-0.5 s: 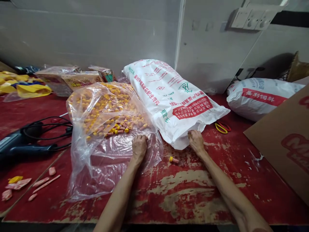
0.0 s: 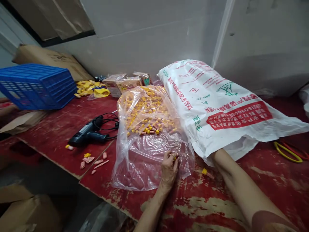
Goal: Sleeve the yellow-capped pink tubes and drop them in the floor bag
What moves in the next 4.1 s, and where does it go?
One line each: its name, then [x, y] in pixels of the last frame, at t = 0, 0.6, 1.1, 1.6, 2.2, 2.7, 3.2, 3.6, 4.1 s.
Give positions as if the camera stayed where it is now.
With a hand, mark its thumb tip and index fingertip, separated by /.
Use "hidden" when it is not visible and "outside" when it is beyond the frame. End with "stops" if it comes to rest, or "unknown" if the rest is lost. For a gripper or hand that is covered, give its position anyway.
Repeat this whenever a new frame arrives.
yellow-capped pink tube: [173, 155] [177, 157] [208, 188] [205, 193] [204, 171] stops
yellow-capped pink tube: hidden hidden hidden hidden hidden [169, 148] [175, 168] [188, 179] [201, 190]
clear plastic sleeve: hidden hidden hidden hidden hidden hidden hidden [232, 176] [229, 200]
left hand: [176, 158]/[179, 154] [177, 162]/[177, 157] [210, 196]/[206, 187] [204, 201]/[209, 193] [175, 135]/[179, 133] [171, 148]/[172, 147] [173, 173]/[169, 169] [189, 187]/[185, 179] [205, 202]/[198, 190]
right hand: [201, 141]/[198, 134] [226, 145]/[225, 145] [224, 194]/[219, 194] [209, 189]/[211, 199] [229, 161]/[225, 157] unknown

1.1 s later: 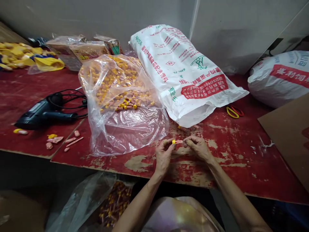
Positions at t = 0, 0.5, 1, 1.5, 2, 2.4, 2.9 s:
yellow-capped pink tube: [177, 142] [175, 147] [175, 133] stops
yellow-capped pink tube: hidden hidden hidden [146, 120] [151, 134] [163, 140] [172, 145]
clear plastic sleeve: hidden hidden hidden hidden hidden [193, 132] [188, 144]
left hand: [176, 144]/[174, 140] [173, 149]/[176, 144] [151, 108]/[154, 106] [147, 119]/[148, 118] [147, 134]/[145, 133] [161, 141]/[158, 137] [172, 147]/[168, 143]
right hand: [186, 141]/[184, 143] [177, 142]/[178, 149] [193, 123]/[191, 120] unknown

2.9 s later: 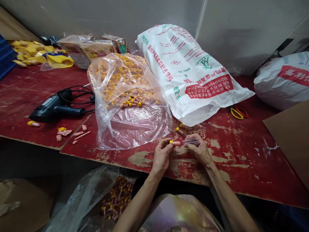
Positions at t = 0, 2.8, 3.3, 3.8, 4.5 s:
yellow-capped pink tube: hidden [156, 126] [157, 126] [165, 134] [182, 152]
left hand: [174, 144]/[171, 140] [152, 131]/[156, 126] [154, 128]/[155, 124] unknown

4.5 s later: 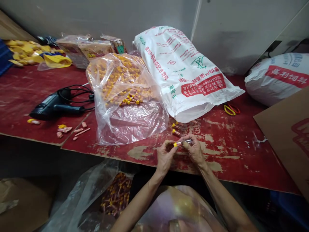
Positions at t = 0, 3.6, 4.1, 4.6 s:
yellow-capped pink tube: [178, 144] hidden [180, 137] [180, 137]

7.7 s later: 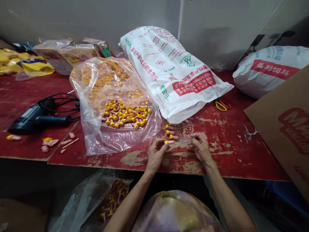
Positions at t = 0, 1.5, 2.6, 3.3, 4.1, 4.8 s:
yellow-capped pink tube: [169, 142] [185, 130] [184, 134] stops
yellow-capped pink tube: hidden [134, 129] [164, 143] [169, 143] [171, 145] [172, 142]
left hand: [166, 144]/[164, 141] [134, 129]/[135, 127] [160, 145]/[163, 142] [167, 145]/[166, 144] [155, 144]/[160, 140] [138, 123]/[139, 123]
right hand: [192, 139]/[192, 136] [187, 121]/[186, 119] [188, 106]/[188, 104] [182, 135]/[183, 131] [169, 149]/[168, 146] [188, 105]/[189, 105]

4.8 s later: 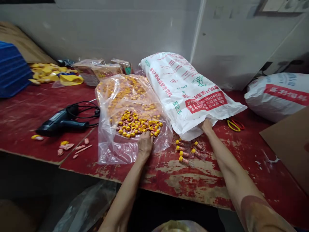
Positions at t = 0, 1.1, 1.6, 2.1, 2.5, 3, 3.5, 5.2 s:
yellow-capped pink tube: [151, 135] [187, 169] [186, 171] [187, 166] stops
yellow-capped pink tube: hidden hidden hidden hidden [156, 146] [182, 158] [189, 163] [199, 144]
left hand: [151, 136]/[151, 135] [184, 168]/[183, 166] [180, 168]/[185, 165] [156, 136]/[157, 137] [156, 147]/[154, 146] [179, 158]/[178, 155] [185, 165]/[187, 159] [160, 148]/[157, 146]
right hand: [200, 122]/[200, 121] [189, 172]/[187, 168] [185, 173]/[184, 169] [201, 139]/[198, 139] [184, 126]/[182, 123] [195, 163]/[190, 159] [190, 166]/[187, 163] unknown

